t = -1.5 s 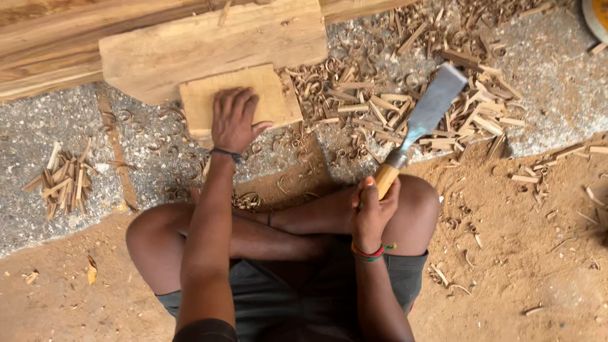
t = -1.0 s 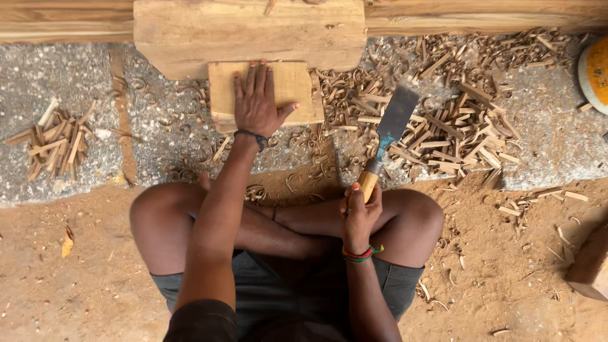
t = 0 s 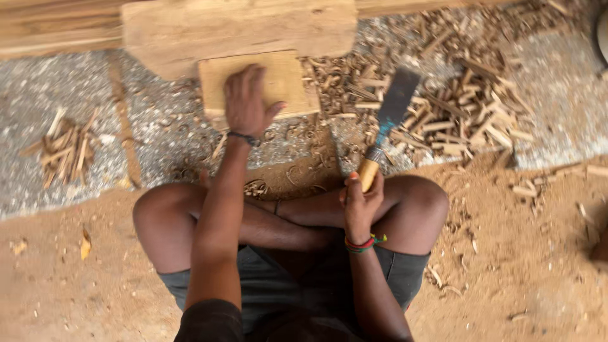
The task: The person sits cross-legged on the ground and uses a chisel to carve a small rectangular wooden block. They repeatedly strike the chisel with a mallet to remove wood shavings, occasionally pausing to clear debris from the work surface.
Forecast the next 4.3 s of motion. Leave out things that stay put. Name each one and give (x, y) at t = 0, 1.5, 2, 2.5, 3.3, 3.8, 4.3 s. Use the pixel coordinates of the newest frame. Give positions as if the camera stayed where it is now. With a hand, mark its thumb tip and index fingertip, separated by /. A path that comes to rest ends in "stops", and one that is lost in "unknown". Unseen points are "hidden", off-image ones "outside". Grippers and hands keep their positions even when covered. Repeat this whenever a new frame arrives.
wide chisel with wooden handle: (384, 131) (291, 142) (301, 142) (297, 140) (284, 144) (285, 148) (310, 166)
thin wooden stick: hidden hidden hidden hidden hidden (251, 86) (272, 101)
left hand: (288, 104)/(260, 65) (412, 99)/(410, 84) (450, 129)/(446, 120) (442, 124)/(447, 114) (240, 91)/(247, 88) (255, 102)/(242, 74) (278, 122)/(277, 105)
right hand: (354, 176)/(363, 167) (296, 199)/(299, 191) (302, 199)/(307, 185) (301, 191)/(308, 176) (285, 185)/(289, 185) (287, 191)/(290, 189) (311, 202)/(315, 201)

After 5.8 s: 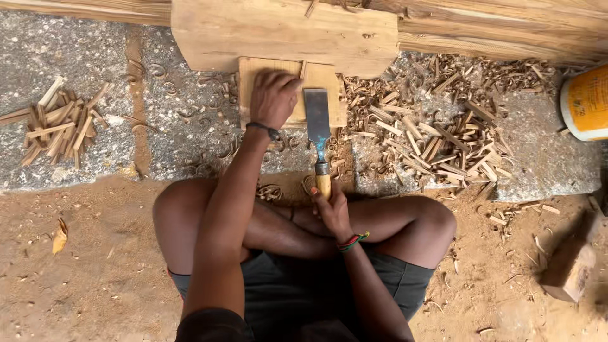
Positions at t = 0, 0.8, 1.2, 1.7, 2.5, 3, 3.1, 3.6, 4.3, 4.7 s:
wide chisel with wooden handle: (320, 147) (326, 150) (330, 151) (328, 149) (329, 147) (323, 145) (320, 144) (321, 123) (352, 144) (338, 148)
left hand: (296, 88)/(301, 80) (321, 101)/(311, 59) (362, 167)/(363, 143) (358, 157)/(338, 150) (358, 150)/(339, 145) (353, 137)/(344, 140) (355, 136)/(354, 138) (356, 126)/(352, 111) (308, 101)/(311, 82) (298, 96)/(296, 78)
right hand: (317, 189)/(322, 187) (329, 191)/(341, 170) (336, 185)/(341, 168) (336, 184)/(340, 167) (338, 179)/(342, 164) (325, 177)/(333, 162) (323, 175)/(331, 160) (319, 148)/(326, 135) (354, 177)/(358, 161) (341, 185)/(347, 168)

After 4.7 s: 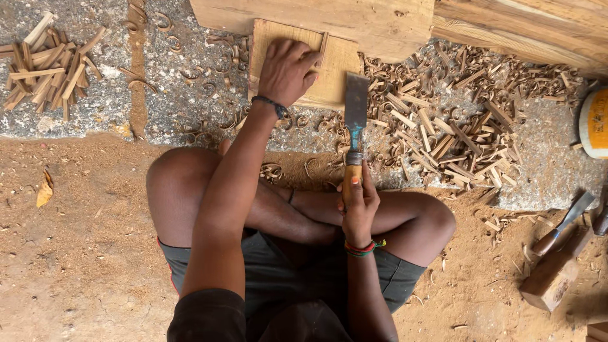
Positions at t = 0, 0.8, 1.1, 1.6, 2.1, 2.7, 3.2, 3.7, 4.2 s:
wide chisel with wooden handle: (355, 139) (345, 134) (343, 133) (341, 133) (341, 133) (342, 134) (341, 132) (333, 132) (333, 114)
left hand: (316, 75)/(316, 54) (321, 74)/(307, 40) (364, 107)/(364, 68) (374, 137)/(347, 135) (373, 137)/(348, 134) (374, 138)/(350, 135) (374, 133)/(352, 134) (364, 131)/(343, 130) (365, 117)/(340, 114)
right hand: (355, 178)/(362, 160) (352, 172)/(356, 156) (351, 172)/(355, 157) (354, 169)/(354, 154) (355, 167)/(354, 154) (356, 170)/(354, 155) (354, 167)/(353, 154) (340, 163)/(342, 150) (339, 144)/(341, 132)

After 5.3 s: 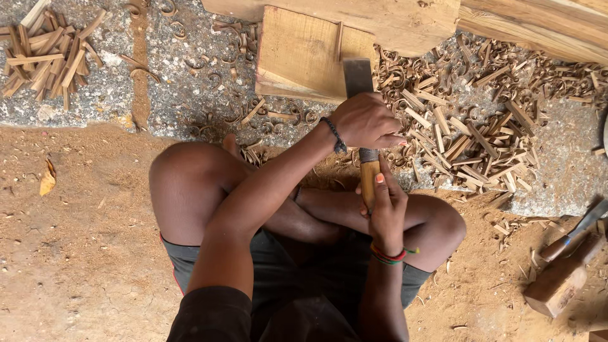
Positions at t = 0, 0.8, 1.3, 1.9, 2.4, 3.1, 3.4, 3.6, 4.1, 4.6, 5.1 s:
wide chisel with wooden handle: (366, 133) (359, 135) (358, 134) (350, 129) (345, 124) (346, 95) (347, 98) (350, 102) (373, 133) (360, 133) (361, 132)
left hand: (402, 143)/(376, 136) (396, 143)/(373, 145) (392, 136)/(366, 136) (383, 134)/(357, 131) (377, 133)/(353, 128) (381, 108)/(357, 97) (384, 108)/(365, 97) (380, 129)/(369, 121) (337, 82)/(333, 61) (335, 73)/(329, 51) (333, 62)/(322, 47)
right hand: (381, 173)/(380, 155) (376, 173)/(374, 156) (371, 170)/(371, 154) (361, 166)/(361, 151) (355, 158)/(354, 144) (351, 128)/(352, 115) (350, 135)/(352, 118) (360, 143)/(355, 126) (370, 174)/(375, 154) (356, 173)/(364, 154) (358, 172)/(371, 152)

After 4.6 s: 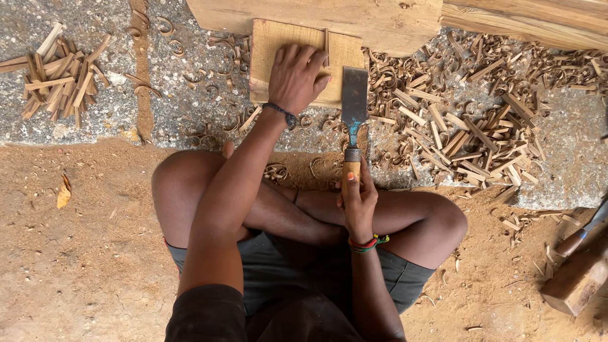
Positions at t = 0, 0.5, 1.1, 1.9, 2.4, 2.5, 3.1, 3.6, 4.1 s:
wide chisel with wooden handle: (353, 134) (354, 133) (341, 130) (335, 128) (333, 121) (333, 120) (335, 108) (336, 98) (374, 119)
left hand: (328, 76)/(321, 55) (326, 65)/(314, 52) (373, 138)/(371, 111) (373, 129)/(348, 123) (375, 111)/(351, 112) (374, 112)/(352, 113) (377, 103)/(354, 99) (380, 98)/(361, 91) (372, 135)/(376, 119)
right hand: (351, 174)/(359, 155) (352, 172)/(366, 153) (349, 171)/(354, 151) (341, 164)/(347, 147) (330, 158)/(340, 141) (330, 156)/(339, 139) (331, 144)/(342, 127) (332, 135)/(341, 116) (373, 161)/(379, 140)

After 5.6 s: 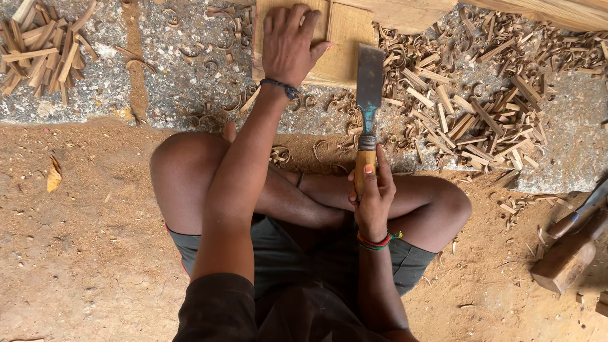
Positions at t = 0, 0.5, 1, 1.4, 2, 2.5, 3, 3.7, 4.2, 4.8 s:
wide chisel with wooden handle: (368, 121) (351, 122) (349, 120) (349, 118) (343, 119) (333, 111) (334, 90) (359, 105) (354, 118) (352, 119)
left hand: (329, 46)/(314, 14) (388, 130)/(376, 110) (383, 122)/(356, 120) (383, 121)/(357, 118) (378, 114)/(362, 113) (370, 113)/(343, 108) (371, 98)/(342, 87) (400, 109)/(377, 105) (393, 116)/(372, 116) (389, 115)/(369, 115)
right hand: (369, 165)/(377, 144) (364, 163)/(365, 144) (367, 159)/(363, 142) (367, 157)/(363, 141) (358, 158)/(357, 140) (343, 150)/(345, 132) (339, 125)/(342, 109) (365, 151)/(370, 130) (365, 159)/(367, 140) (365, 157)/(368, 140)

